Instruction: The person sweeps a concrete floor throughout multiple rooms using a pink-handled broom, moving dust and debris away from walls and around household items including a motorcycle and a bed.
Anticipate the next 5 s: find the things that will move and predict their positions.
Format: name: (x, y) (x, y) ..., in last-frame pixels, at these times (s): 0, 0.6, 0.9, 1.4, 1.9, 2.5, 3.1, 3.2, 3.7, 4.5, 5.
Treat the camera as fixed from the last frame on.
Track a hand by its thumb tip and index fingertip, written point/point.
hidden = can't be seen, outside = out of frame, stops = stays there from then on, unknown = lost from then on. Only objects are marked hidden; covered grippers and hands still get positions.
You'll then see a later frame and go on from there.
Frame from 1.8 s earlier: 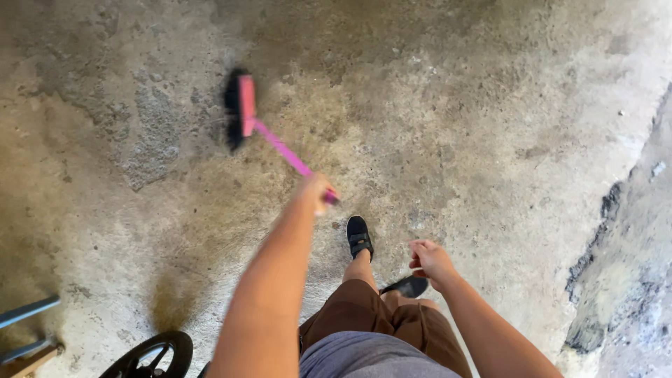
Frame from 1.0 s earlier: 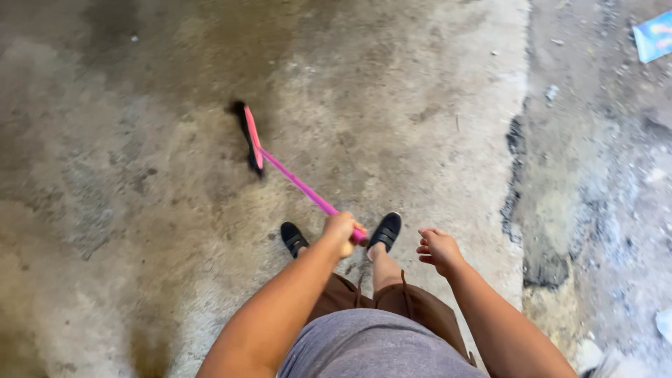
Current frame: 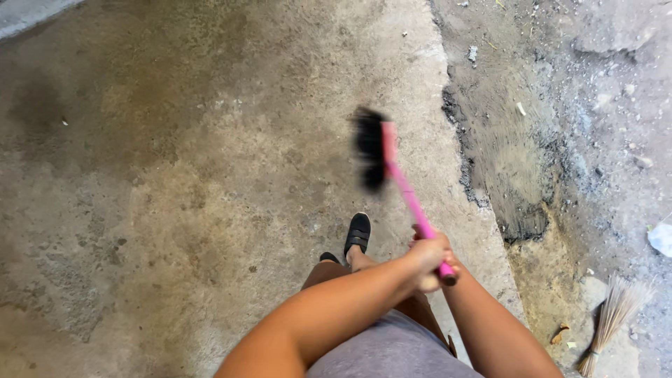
pink-handled broom with black bristles: (406, 193) (222, 127) (33, 225) (108, 84) outside (161, 22) (293, 60) (364, 2) outside (69, 31) outside
left hand: (444, 244)/(443, 244) (287, 197)/(288, 202) (108, 207)/(105, 210) (155, 126)/(155, 127) (68, 159)/(61, 161) (186, 103)/(190, 106) (344, 86)/(342, 89) (395, 40)/(390, 45) (212, 23)/(211, 27) (139, 58)/(140, 62) outside
right hand: (415, 228)/(413, 229) (331, 165)/(332, 166) (228, 156)/(231, 159) (180, 124)/(184, 127) (147, 138)/(153, 141) (241, 117)/(244, 119) (334, 96)/(331, 100) (355, 91)/(353, 95) (266, 35)/(268, 39) (146, 29)/(153, 37) (98, 0)/(102, 5)

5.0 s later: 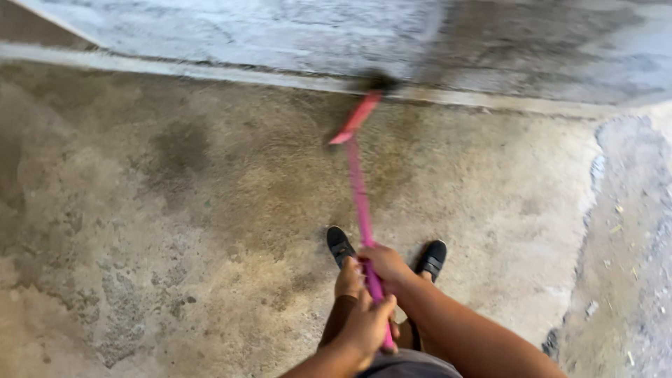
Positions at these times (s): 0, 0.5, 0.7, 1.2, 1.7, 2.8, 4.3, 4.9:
pink-handled broom with black bristles: (360, 196) (538, 196) (597, 226) (548, 213) (540, 234) (663, 283) (668, 265) outside
left hand: (395, 300)/(391, 304) (511, 268)/(506, 268) (543, 272)/(541, 274) (566, 266)/(562, 269) (594, 277)/(589, 279) (594, 289)/(588, 290) (584, 277)/(580, 276) (604, 280)/(597, 280)
right hand: (362, 248)/(363, 253) (528, 235)/(526, 239) (556, 268)/(556, 266) (548, 256)/(541, 255) (544, 309)/(539, 292) (618, 301)/(612, 297) (606, 281)/(604, 276) (640, 311)/(647, 306)

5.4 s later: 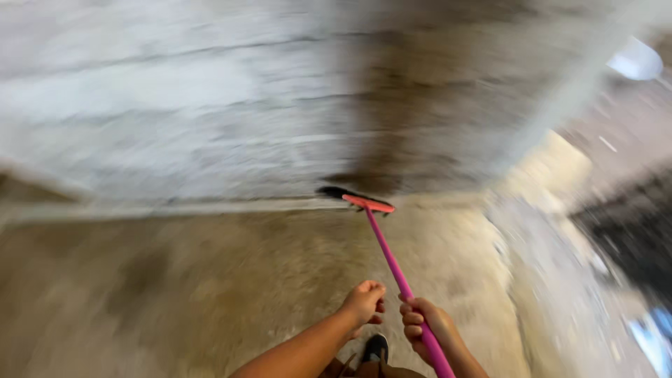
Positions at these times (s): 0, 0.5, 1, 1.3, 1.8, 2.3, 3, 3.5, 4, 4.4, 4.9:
pink-handled broom with black bristles: (388, 256) (158, 362) outside outside outside outside outside outside outside outside outside
left hand: (383, 288)/(384, 291) (186, 351)/(202, 352) outside outside outside outside outside outside outside outside outside
right hand: (411, 299)/(406, 296) (194, 356)/(198, 360) outside outside outside outside outside outside outside outside outside

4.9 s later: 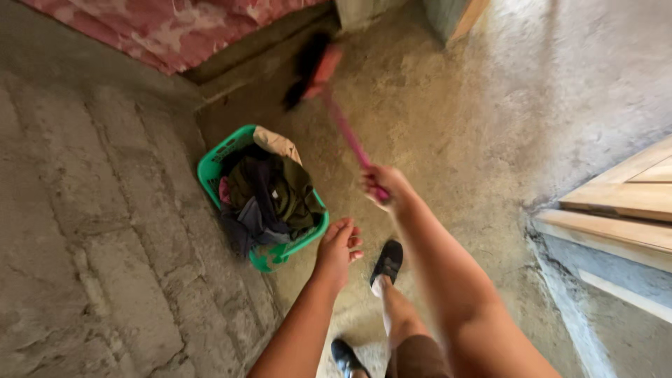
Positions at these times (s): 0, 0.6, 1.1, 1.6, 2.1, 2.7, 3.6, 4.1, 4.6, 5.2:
pink-handled broom with black bristles: (348, 132) (429, 108) (438, 167) (457, 352) outside outside outside outside outside outside
left hand: (348, 228)/(351, 227) (376, 218)/(378, 218) (389, 241)/(393, 242) (389, 325)/(388, 326) outside outside outside outside outside outside
right hand: (364, 171)/(365, 176) (431, 171)/(433, 178) (437, 233)/(439, 243) outside outside outside outside outside outside outside

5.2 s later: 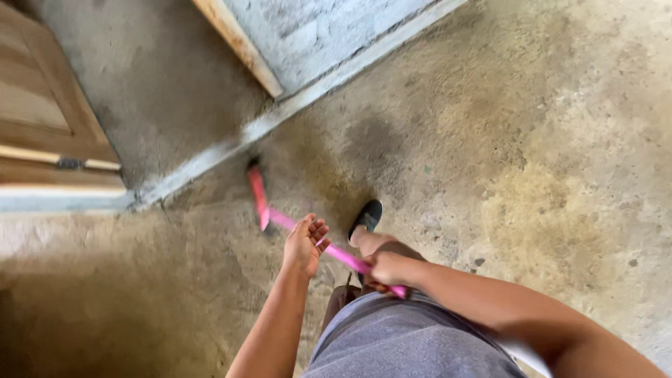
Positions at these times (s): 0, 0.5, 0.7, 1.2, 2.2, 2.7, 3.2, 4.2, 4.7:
pink-handled broom with black bristles: (322, 245) (420, 231) (475, 174) (465, 239) (497, 84) (492, 29) outside outside outside
left hand: (307, 219)/(313, 217) (330, 288)/(334, 285) (368, 263)/(371, 262) (463, 203)/(463, 205) (537, 113)/(544, 117) (542, 64)/(548, 70) (612, 36)/(611, 44) outside outside
right hand: (366, 277)/(359, 273) (480, 260)/(468, 254) (507, 234)/(501, 223) (532, 263)/(518, 258) (548, 102)/(536, 106) (570, 50)/(550, 55) (628, 2)/(613, 10) outside outside

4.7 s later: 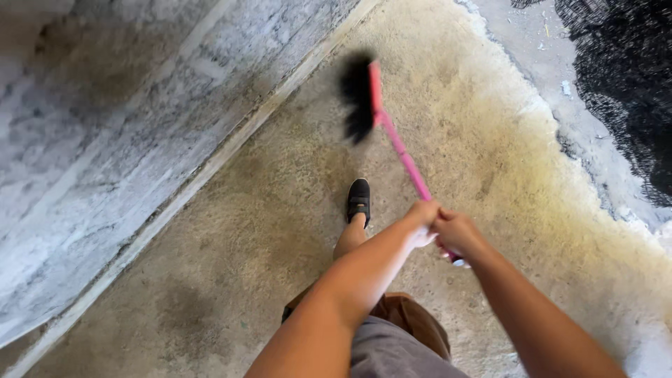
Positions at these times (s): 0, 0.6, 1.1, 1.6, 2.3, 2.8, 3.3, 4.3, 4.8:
pink-handled broom with black bristles: (404, 158) (355, 132) (435, 90) (607, 52) (635, 24) (571, 109) (449, 247) (612, 118) (336, 303)
left hand: (439, 211)/(444, 217) (412, 161)/(423, 166) (475, 163)/(476, 166) (607, 119)/(610, 125) (581, 91)/(577, 99) (516, 165)/(499, 170) (391, 201)/(374, 193) (534, 77)/(522, 79) (462, 246)/(451, 240)
right hand: (428, 224)/(422, 222) (422, 161)/(411, 157) (486, 172)/(472, 157) (624, 126)/(607, 123) (608, 69)/(602, 68) (553, 135)/(547, 133) (376, 180)/(385, 186) (550, 105)/(545, 106) (318, 228)/(317, 236)

